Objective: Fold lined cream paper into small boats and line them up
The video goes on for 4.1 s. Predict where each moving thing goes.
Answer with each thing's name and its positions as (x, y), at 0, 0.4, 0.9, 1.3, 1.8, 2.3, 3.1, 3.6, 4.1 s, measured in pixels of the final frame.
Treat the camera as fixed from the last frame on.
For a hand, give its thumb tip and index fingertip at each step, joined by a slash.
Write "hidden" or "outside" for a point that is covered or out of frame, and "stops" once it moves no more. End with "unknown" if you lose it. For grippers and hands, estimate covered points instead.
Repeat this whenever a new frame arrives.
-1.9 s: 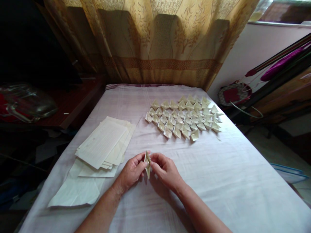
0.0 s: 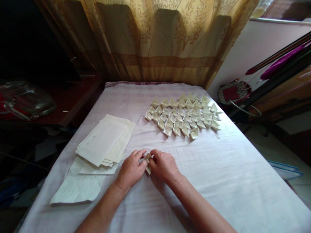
small cream paper boat: (148, 162) (146, 159) (146, 147) (153, 126) (152, 123) stops
left hand: (144, 160)/(148, 150) (143, 156)/(144, 149) (143, 152)/(142, 146) (143, 153)/(142, 147) (144, 154)/(143, 149) (143, 155)/(144, 149) (105, 146)/(105, 145) unknown
right hand: (152, 158)/(149, 157) (153, 161)/(152, 159) (150, 154)/(149, 158) (154, 131)/(153, 134) (154, 128)/(153, 127) (158, 149)/(155, 150) (156, 152)/(153, 152) (130, 140)/(130, 142) (129, 136)/(130, 137)

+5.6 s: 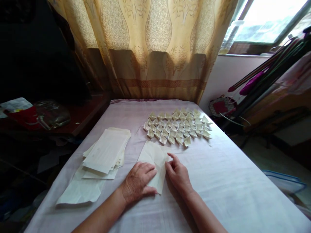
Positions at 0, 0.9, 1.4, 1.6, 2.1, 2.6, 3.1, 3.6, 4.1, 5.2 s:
left hand: (158, 196)/(159, 173) (145, 172)/(146, 178) (152, 168)/(155, 161) (159, 177)/(159, 166) (158, 176)/(158, 165) (157, 176)/(158, 165) (157, 176)/(158, 165) (157, 177)/(158, 165) (157, 177)/(158, 165) (156, 172)/(158, 166)
right hand: (168, 163)/(166, 155) (167, 174)/(166, 179) (164, 163)/(166, 169) (163, 160)/(164, 166) (164, 159)/(164, 159) (163, 159)/(162, 163) (163, 159)/(162, 163) (163, 159)/(162, 163) (163, 160)/(162, 163) (164, 179)/(160, 178)

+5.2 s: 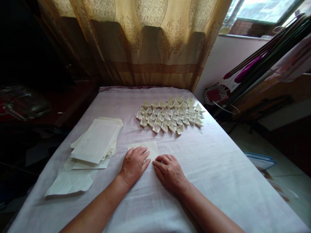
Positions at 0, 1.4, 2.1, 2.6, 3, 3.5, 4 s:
lined cream paper sheet: (145, 151) (142, 153) (142, 152) (146, 153) (143, 159) (140, 155) (140, 153)
left hand: (149, 159)/(150, 153) (127, 168)/(134, 159) (142, 162)/(144, 163) (142, 160)/(144, 163) (135, 170)/(140, 166) (131, 162)/(132, 164) (141, 173)/(145, 160)
right hand: (155, 165)/(152, 164) (141, 173)/(137, 161) (160, 165)/(156, 162) (162, 159)/(155, 151) (157, 164)/(152, 164) (149, 151)/(150, 154) (148, 149)/(147, 147)

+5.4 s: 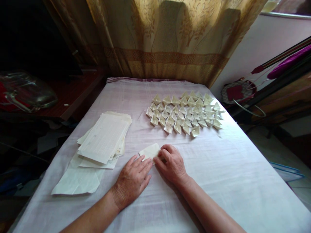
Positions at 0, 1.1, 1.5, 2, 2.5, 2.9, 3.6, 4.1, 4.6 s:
left hand: (150, 175)/(155, 164) (143, 177)/(150, 169) (139, 173)/(144, 169) (140, 168)/(144, 162) (145, 166)/(144, 168) (144, 165)/(142, 169) (154, 179)/(158, 163) (142, 185)/(149, 168) (145, 169)/(147, 164)
right hand: (157, 156)/(159, 158) (158, 161)/(157, 163) (159, 161)/(157, 162) (158, 161)/(157, 161) (159, 161)/(157, 161) (159, 161)/(157, 161) (158, 161)/(157, 162) (159, 161)/(157, 162) (159, 167)/(155, 164)

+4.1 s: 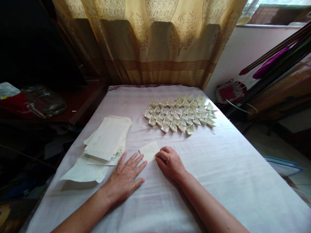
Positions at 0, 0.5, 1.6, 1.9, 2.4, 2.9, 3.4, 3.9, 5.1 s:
lined cream paper sheet: (150, 151) (151, 152) (155, 158) stops
left hand: (143, 180)/(148, 164) (145, 165)/(146, 160) (150, 162)/(150, 161) (149, 157)/(149, 152) (150, 157)/(149, 151) (150, 157)/(150, 153) (149, 158)/(149, 154) (150, 170)/(154, 162) (148, 175)/(154, 166)
right hand: (157, 157)/(156, 158) (157, 162)/(154, 160) (162, 161)/(161, 164) (161, 156)/(159, 152) (160, 160)/(159, 153) (160, 158)/(161, 158) stops

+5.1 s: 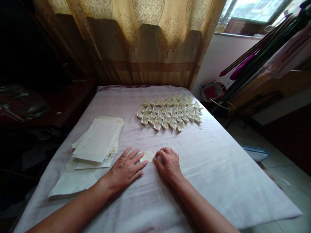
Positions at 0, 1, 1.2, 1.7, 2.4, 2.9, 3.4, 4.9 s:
lined cream paper sheet: (147, 157) (146, 156) (146, 156) (148, 155) (150, 151) (150, 151) (151, 150) (152, 149)
left hand: (143, 173)/(148, 163) (139, 174)/(144, 164) (140, 174)/(144, 165) (140, 169)/(145, 163) (144, 157)/(146, 157) (146, 160)/(146, 160) (147, 156)/(145, 159) (147, 155)/(145, 159)
right hand: (155, 157)/(156, 158) (152, 172)/(150, 156) (152, 168)/(150, 155) (156, 159)/(154, 152) (154, 156)/(155, 159) (154, 159)/(152, 159) (156, 156)/(155, 159) (159, 159)/(154, 159)

